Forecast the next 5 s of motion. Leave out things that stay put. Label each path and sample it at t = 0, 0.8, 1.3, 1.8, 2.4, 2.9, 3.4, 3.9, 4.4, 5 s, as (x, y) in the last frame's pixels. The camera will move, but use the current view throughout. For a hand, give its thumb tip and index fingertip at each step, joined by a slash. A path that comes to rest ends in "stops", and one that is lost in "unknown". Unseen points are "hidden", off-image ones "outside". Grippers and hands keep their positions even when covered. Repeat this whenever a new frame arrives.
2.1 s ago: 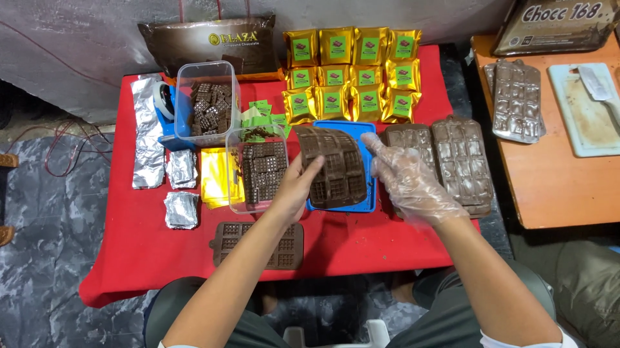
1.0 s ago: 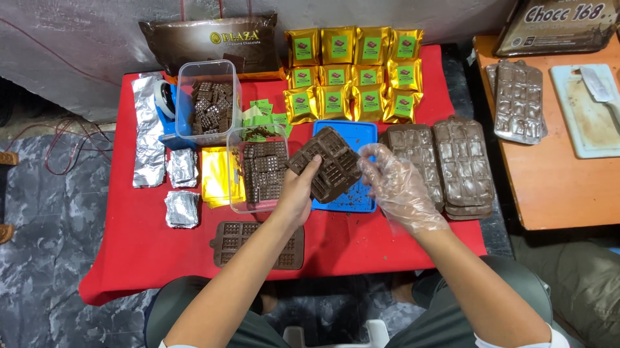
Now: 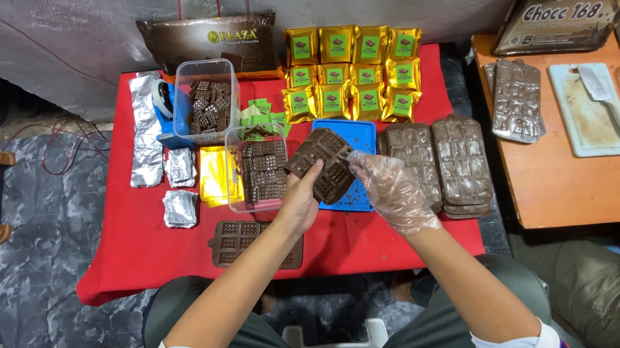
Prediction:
left hand: (318, 161)/(317, 151) (323, 163)/(319, 152) (326, 164)/(322, 151) stops
right hand: (358, 176)/(356, 169) (364, 160)/(366, 161) (364, 164)/(366, 170) (382, 161)/(373, 167) (379, 160)/(371, 164) (364, 163)/(365, 171) (352, 167)/(356, 169) (355, 168)/(360, 176) (357, 162)/(364, 172) (371, 147)/(365, 141)

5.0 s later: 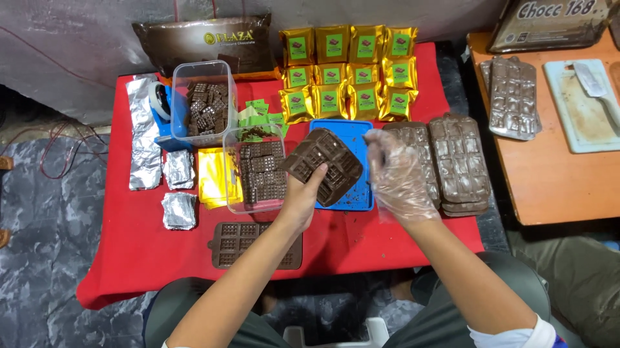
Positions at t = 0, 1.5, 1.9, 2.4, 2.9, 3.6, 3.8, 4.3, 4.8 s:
brown silicone chocolate mold: (324, 165) (333, 173) (340, 187) (329, 177) (330, 179) (339, 194) (337, 190) (332, 192) (331, 192)
left hand: (326, 163)/(318, 149) (335, 180)/(337, 165) (333, 179)/(336, 164) (337, 177)/(335, 171) (333, 171)/(332, 167) (336, 180)/(333, 175) (333, 178)/(331, 171) (329, 181)/(327, 171) (322, 182)/(319, 172)
right hand: (367, 146)/(362, 140) (331, 164)/(344, 143) (346, 155)/(347, 174) (329, 165)/(341, 169) (334, 158)/(335, 166) (338, 157)/(340, 167) (341, 158)/(334, 163) (339, 162)/(335, 168) (351, 163)/(342, 163)

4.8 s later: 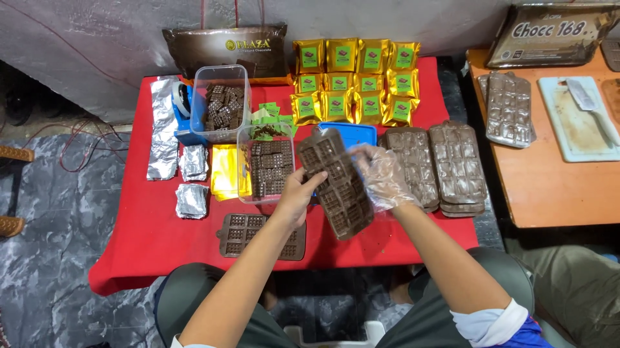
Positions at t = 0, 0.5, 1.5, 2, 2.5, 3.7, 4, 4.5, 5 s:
brown silicone chocolate mold: (335, 184) (327, 176) (337, 170) (357, 175) (342, 163) (348, 189) (347, 194) (315, 178) (291, 203)
left hand: (327, 174)/(324, 166) (301, 154)/(313, 171) (313, 155)/(309, 162) (342, 171)/(311, 151) (335, 158)/(338, 150) (345, 176)/(352, 165) (346, 178)/(354, 164) (305, 163)/(304, 144) (248, 196)/(249, 182)
right hand: (355, 156)/(346, 156) (339, 163)/(337, 165) (354, 160)/(359, 164) (353, 175)/(351, 166) (335, 161)/(355, 121) (341, 150)/(346, 151) (359, 149)/(339, 157) (352, 156)/(339, 178) (334, 203)/(343, 209)

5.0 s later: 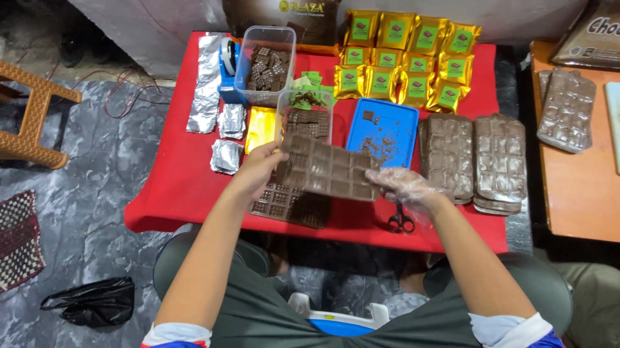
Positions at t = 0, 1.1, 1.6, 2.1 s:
brown silicone chocolate mold: (325, 169) (290, 200) stops
black-handled scissors: (399, 214) (387, 232) (390, 226) (393, 221)
left hand: (285, 155)/(287, 143) (256, 193)/(253, 179) (276, 197)/(269, 191) (342, 211)/(334, 204)
right hand: (369, 175)/(376, 182) (358, 189)/(347, 186) (365, 196)/(363, 191) (405, 200)/(404, 195)

